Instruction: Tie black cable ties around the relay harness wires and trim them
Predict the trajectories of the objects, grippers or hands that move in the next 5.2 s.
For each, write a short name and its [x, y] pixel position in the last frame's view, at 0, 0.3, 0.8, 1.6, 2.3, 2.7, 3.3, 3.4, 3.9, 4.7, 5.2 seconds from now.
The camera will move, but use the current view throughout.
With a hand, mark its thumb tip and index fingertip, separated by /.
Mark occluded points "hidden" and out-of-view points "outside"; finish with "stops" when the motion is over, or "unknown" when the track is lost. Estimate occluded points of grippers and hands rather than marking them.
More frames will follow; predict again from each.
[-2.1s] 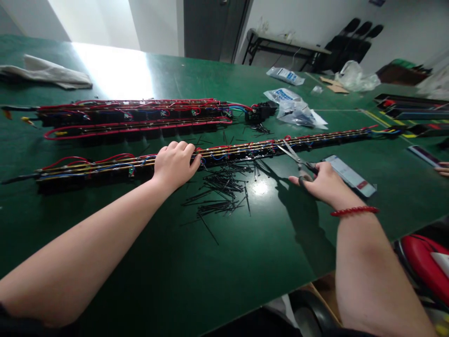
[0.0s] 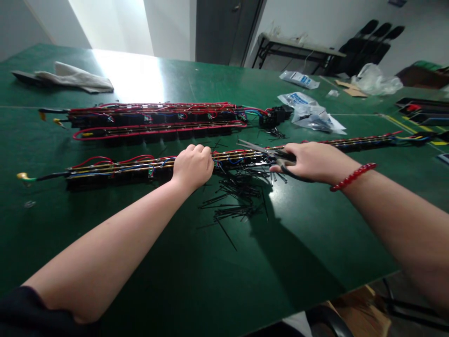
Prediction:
scissors: [274, 156] [251, 163] [240, 162] [268, 168] [259, 162] [279, 162] [285, 164] [284, 162] [286, 161] [329, 194] [316, 190]
left hand: [209, 154]/[207, 156] [200, 155]/[206, 149] [201, 154]/[206, 148] [200, 154]/[206, 146] [200, 155]/[206, 146] [201, 155]/[206, 147] [200, 155]/[206, 148] [200, 155]/[206, 148] [201, 155]/[206, 149] [205, 155]/[206, 149] [203, 162]/[198, 155]
right hand: [270, 167]/[284, 159] [248, 173]/[264, 170] [242, 168]/[252, 167] [261, 179]/[282, 177] [252, 175]/[271, 168] [271, 173]/[291, 170] [280, 171]/[297, 170] [279, 171]/[295, 169] [282, 172]/[296, 168] [331, 200]/[330, 196] [323, 197]/[320, 191]

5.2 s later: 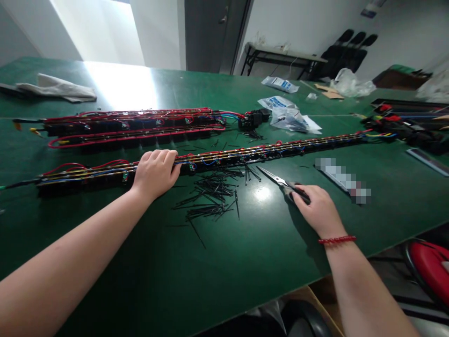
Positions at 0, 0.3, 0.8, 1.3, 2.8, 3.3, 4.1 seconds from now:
long narrow relay harness: [216, 158] [220, 158] [227, 154] [237, 154] [204, 152] [206, 153] [223, 152]
black cable tie: hidden hidden hidden hidden hidden [210, 167] [191, 152]
left hand: [178, 164]/[175, 157] [152, 171]/[148, 158] [156, 166]/[152, 162] [174, 164]/[168, 158] [150, 162]/[151, 160] [151, 162]/[153, 161] [184, 156]/[185, 161]
right hand: [294, 193]/[293, 187] [294, 192]/[293, 187] [294, 191]/[293, 187] [295, 192]/[293, 187] [225, 176]/[226, 177] [211, 167]/[212, 166] [195, 151]/[195, 150]

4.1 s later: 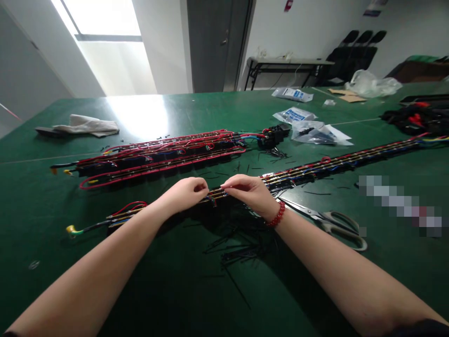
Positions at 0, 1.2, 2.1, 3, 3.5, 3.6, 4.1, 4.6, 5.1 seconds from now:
black cable tie: [219, 189] [217, 190] [207, 191] [211, 188] stops
right hand: [223, 189]/[222, 186] [221, 192]/[225, 188] [213, 194]/[210, 198] [214, 188]/[212, 189] [215, 187]/[217, 188] stops

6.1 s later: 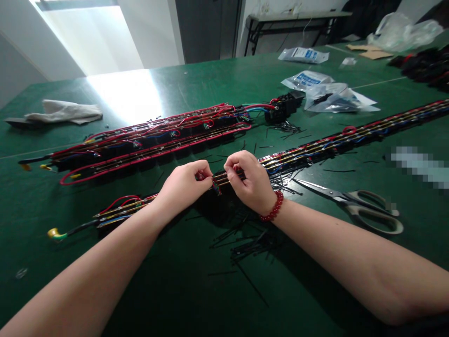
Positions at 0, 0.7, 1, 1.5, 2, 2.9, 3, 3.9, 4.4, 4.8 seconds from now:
left hand: [209, 179]/[210, 181] [210, 173]/[210, 174] [209, 172]/[209, 173] [210, 172]/[209, 173] [211, 172]/[210, 172] [211, 172]/[211, 173] [211, 172]/[211, 172] [208, 173]/[205, 173] [213, 191]/[219, 194] [215, 194]/[219, 193]
right hand: [231, 166]/[228, 169] [223, 175]/[217, 177] [230, 176]/[223, 179] [244, 207]/[246, 209] [229, 182]/[233, 174] [216, 174]/[223, 171] [217, 173]/[222, 173] [217, 166]/[218, 166] [220, 170]/[217, 171] [221, 168]/[216, 170]

